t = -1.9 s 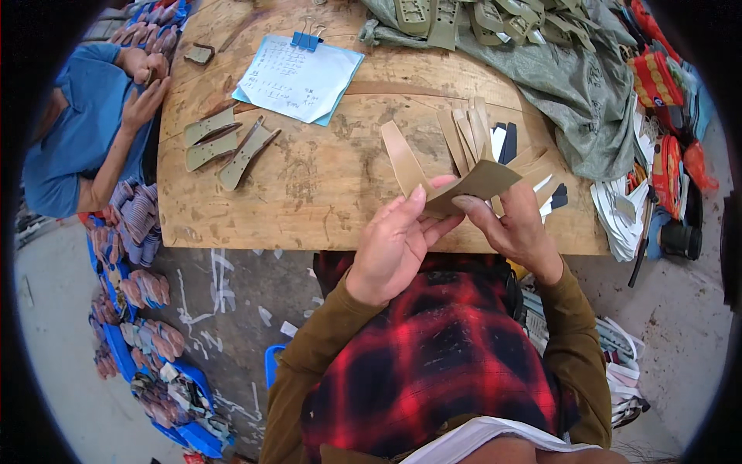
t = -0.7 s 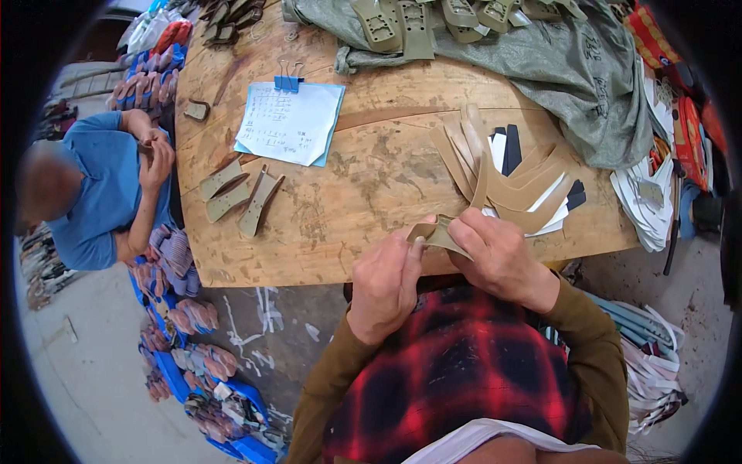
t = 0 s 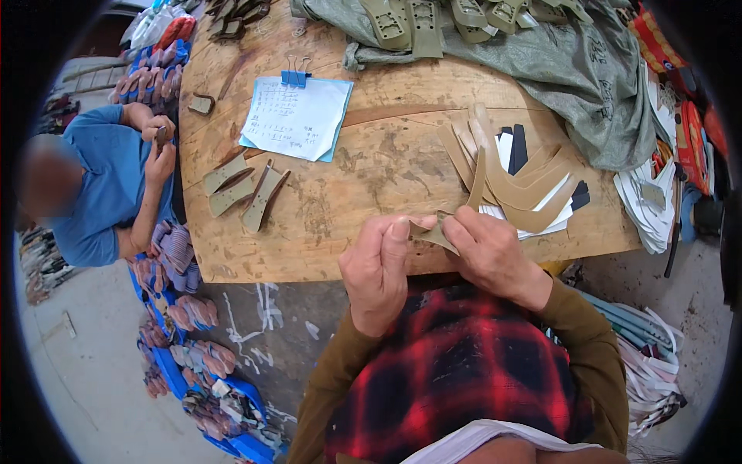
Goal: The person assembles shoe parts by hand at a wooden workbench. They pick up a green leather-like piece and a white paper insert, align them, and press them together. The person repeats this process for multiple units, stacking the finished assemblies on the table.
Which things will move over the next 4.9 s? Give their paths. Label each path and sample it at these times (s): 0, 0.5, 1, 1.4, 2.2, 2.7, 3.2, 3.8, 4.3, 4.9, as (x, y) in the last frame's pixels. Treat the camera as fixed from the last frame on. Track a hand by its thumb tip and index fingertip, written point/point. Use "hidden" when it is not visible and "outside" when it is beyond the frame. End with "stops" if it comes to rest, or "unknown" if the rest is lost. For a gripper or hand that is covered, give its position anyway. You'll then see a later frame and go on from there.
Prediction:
olive green perforated shoe piece: (434, 235) (433, 230) (455, 228) (449, 223) (421, 227) (433, 242) (448, 220) (442, 222) (420, 221) (451, 258)
tan and brown V-shaped strip: (454, 213) (454, 215) (437, 197) (432, 229) (426, 189) (448, 203) (455, 203) (454, 201) (413, 216) (430, 220)
left hand: (398, 224)/(409, 220) (404, 229)/(407, 216) (435, 223)/(443, 213) (434, 183)/(443, 189) (417, 223)/(409, 202) (415, 231)/(415, 229) (429, 221)/(429, 210) (447, 228)/(451, 210) (447, 229)/(456, 213) (441, 267)/(461, 262)
right hand: (450, 244)/(449, 228) (448, 245)/(450, 233) (451, 253)/(442, 230) (450, 243)/(444, 222) (455, 212)/(455, 168) (448, 208)/(437, 203) (471, 200)/(451, 198) (464, 209)/(452, 208) (493, 152)/(469, 158) (454, 200)/(438, 206)

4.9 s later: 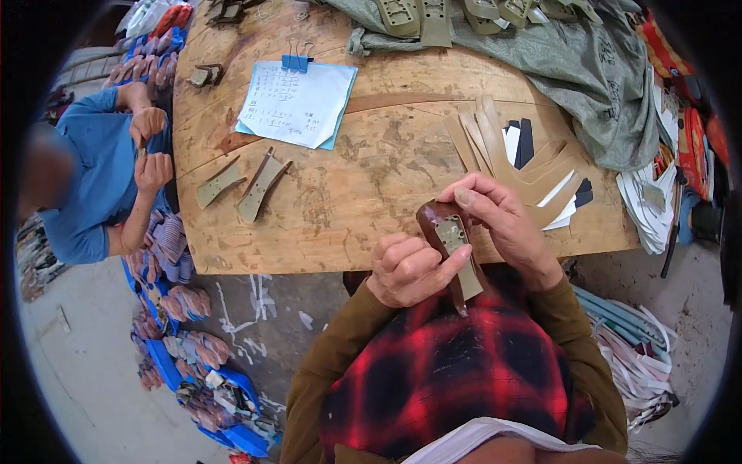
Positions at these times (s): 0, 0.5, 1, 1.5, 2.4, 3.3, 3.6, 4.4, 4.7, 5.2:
olive green perforated shoe piece: (457, 252) (451, 256) (453, 260) (450, 260) (278, 167) stops
tan and brown V-shaped strip: (436, 212) (431, 214) (433, 214) (431, 214) (288, 160) stops
tan and brown V-shaped strip: hidden hidden hidden (523, 191) (515, 187) (533, 162) (424, 179) (379, 191) (377, 188) (382, 195)
olive green perforated shoe piece: hidden hidden hidden hidden hidden hidden hidden outside (482, 16) (518, 38)
left hand: (445, 260)/(466, 256) (440, 262)/(454, 260) (439, 267)/(452, 255) (436, 262)/(451, 254) (325, 191)/(309, 164) (517, 214)/(512, 180) (410, 169)/(439, 163) (359, 183)/(386, 157) (353, 183)/(380, 157) (349, 182)/(381, 154)
right hand: (461, 193)/(444, 198) (455, 238)/(442, 204) (443, 225)/(437, 195) (446, 225)/(433, 201) (530, 201)/(534, 182) (545, 170)/(542, 159) (461, 84)/(460, 54) (460, 14)/outside (502, 15)/outside (511, 52)/(514, 41)

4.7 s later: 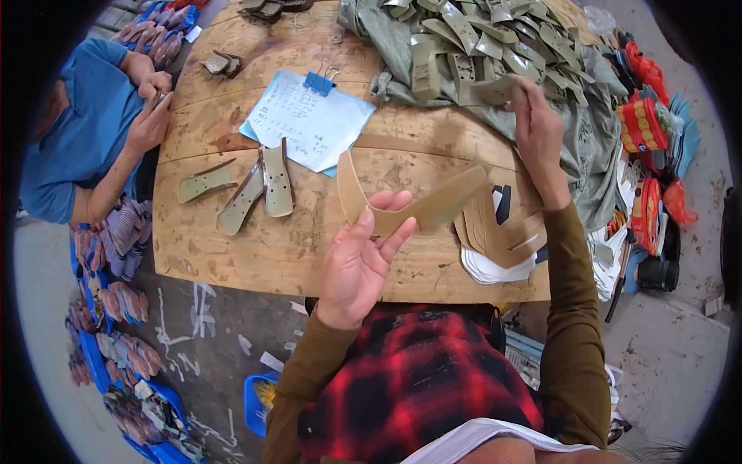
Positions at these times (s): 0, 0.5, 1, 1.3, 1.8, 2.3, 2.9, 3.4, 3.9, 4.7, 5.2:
tan and brown V-shaped strip: (391, 220) (395, 227) (428, 253) (431, 255) (435, 250) (459, 245) (473, 240) (472, 243) (449, 236) (441, 257) (447, 229)
olive green perforated shoe piece: (501, 90) (524, 116) (471, 244) (471, 246) (471, 263) (460, 279) (454, 268) (445, 262) (455, 265) (450, 269) (438, 270)
left hand: (362, 211)/(388, 193) (359, 209)/(390, 190) (411, 235)/(440, 219) (414, 237)/(441, 221) (421, 241)/(449, 225) (414, 238)/(406, 245) (432, 261)/(443, 240) (424, 265)/(441, 243) (446, 265)/(450, 248) (444, 233)/(434, 244) (429, 262)/(435, 241)
right hand: (517, 94)/(514, 76) (516, 127)/(519, 118) (464, 261)/(462, 230) (459, 261)/(461, 234) (455, 274)/(478, 252) (462, 276)/(472, 266) (457, 274)/(466, 260) (454, 272)/(460, 257) (448, 285)/(446, 251) (445, 289)/(437, 256) (440, 271)/(442, 242)

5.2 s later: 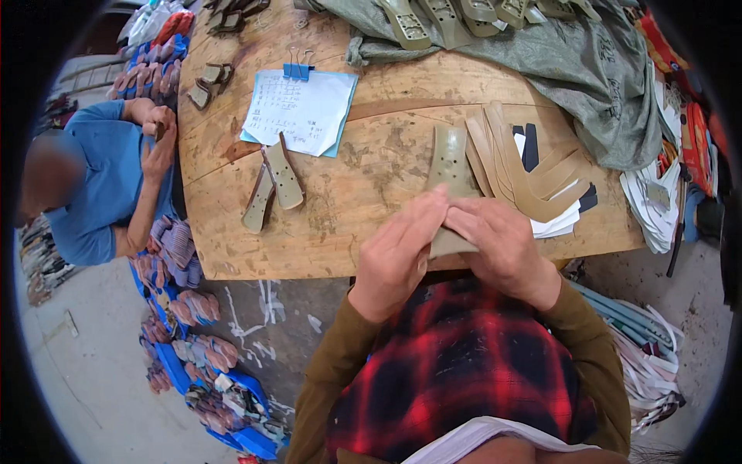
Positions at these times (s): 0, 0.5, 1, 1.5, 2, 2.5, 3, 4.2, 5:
tan and brown V-shaped strip: (445, 193) (426, 210) (305, 244) (330, 262) (259, 278) (375, 217) (421, 218) (446, 209) (447, 210)
olive green perforated shoe piece: (449, 238) (411, 258) (293, 282) (288, 301) (238, 319) (361, 275) (400, 269) (432, 232) (432, 242)
olive green perforated shoe piece: (449, 160) (433, 156) (350, 216) (352, 239) (403, 274) (388, 133) stops
left hand: (439, 230)/(439, 207) (419, 250)/(401, 239) (300, 278)/(289, 271) (302, 299)/(285, 294) (240, 309)/(228, 305) (372, 271)/(343, 268) (413, 273)/(387, 259) (419, 233)/(418, 221) (438, 244)/(448, 231)
right hand: (455, 238)/(443, 207) (461, 193)/(446, 188) (449, 181)/(431, 159) (373, 265)/(339, 226) (396, 290)/(356, 257) (418, 231)/(402, 193) (428, 204)/(411, 216) (454, 216)/(435, 211) (450, 229)/(438, 225)

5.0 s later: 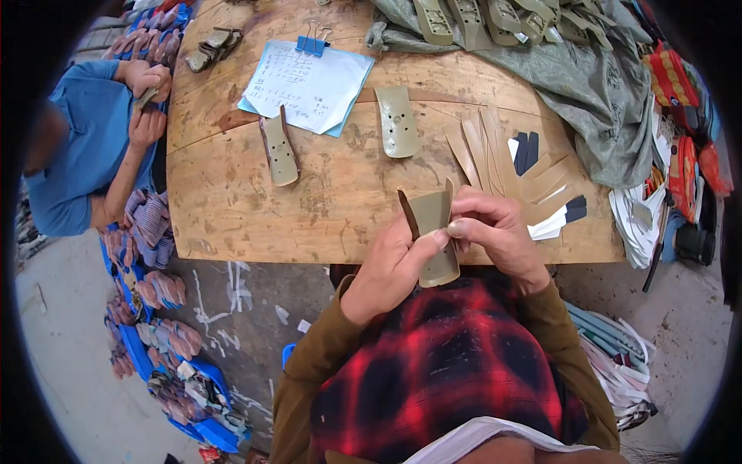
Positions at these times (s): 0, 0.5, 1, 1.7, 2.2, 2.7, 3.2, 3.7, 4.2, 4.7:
tan and brown V-shaped strip: (449, 203) (441, 228) (410, 207) (271, 194) (262, 192) stops
olive green perforated shoe piece: (432, 234) (427, 233) (413, 243) (260, 196) (251, 193) stops
olive green perforated shoe piece: (398, 121) (398, 121) (398, 121) (398, 121) (398, 121) (398, 121) (398, 121) (503, 112) (489, 187) (475, 201)
tan and brown V-shaped strip: hidden hidden (525, 199) (525, 199) (517, 196) (538, 184) (338, 209) (375, 218) (421, 223) (426, 221)
left hand: (440, 235)/(449, 224) (415, 227)/(418, 212) (402, 221)/(405, 228) (253, 201)/(244, 190) (493, 221)/(500, 193) (510, 243)/(504, 201) (334, 201)/(361, 178) (373, 197)/(404, 179) (410, 196)/(445, 183) (419, 197)/(454, 182)
right hand: (454, 222)/(441, 216) (500, 163)/(467, 170) (436, 238)/(428, 271) (529, 209)/(536, 202) (524, 212)/(535, 204) (544, 200)/(549, 193) (422, 120)/(438, 106) (505, 130)/(495, 107) (472, 213)/(471, 177) (468, 223)/(464, 185)

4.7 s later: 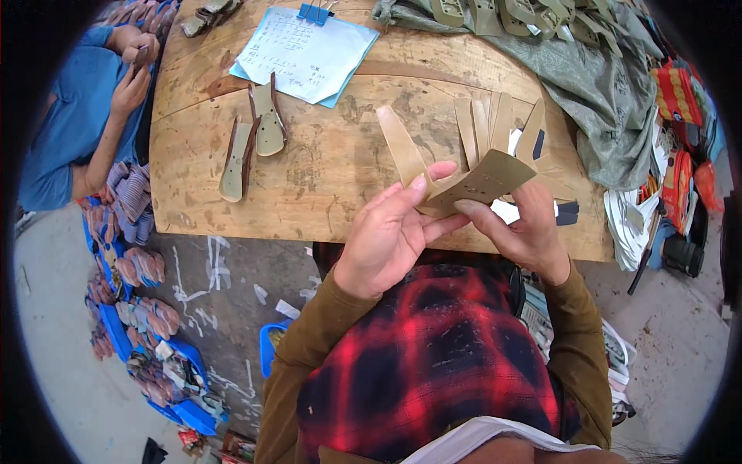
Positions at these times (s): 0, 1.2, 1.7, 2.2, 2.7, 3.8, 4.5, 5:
olive green perforated shoe piece: (478, 183) (448, 230) (439, 223) (450, 214) (447, 216) (411, 226) (428, 212) (434, 204)
tan and brown V-shaped strip: (428, 198) (472, 190) (477, 202) (459, 172) (438, 215) (453, 157) (446, 174) (456, 182)
left hand: (416, 175)/(454, 163) (419, 209)/(408, 227) (413, 230)/(425, 209) (428, 208)/(433, 193) (446, 182)/(451, 174) (409, 214)/(409, 191) (416, 207)/(411, 202) (415, 209)/(410, 195)
right hand: (467, 207)/(467, 166) (457, 236)/(456, 217) (450, 234)/(449, 216) (442, 244)/(430, 196) (436, 245)/(426, 213) (454, 203)/(444, 173) (440, 187)/(428, 177) (466, 192)/(443, 182)

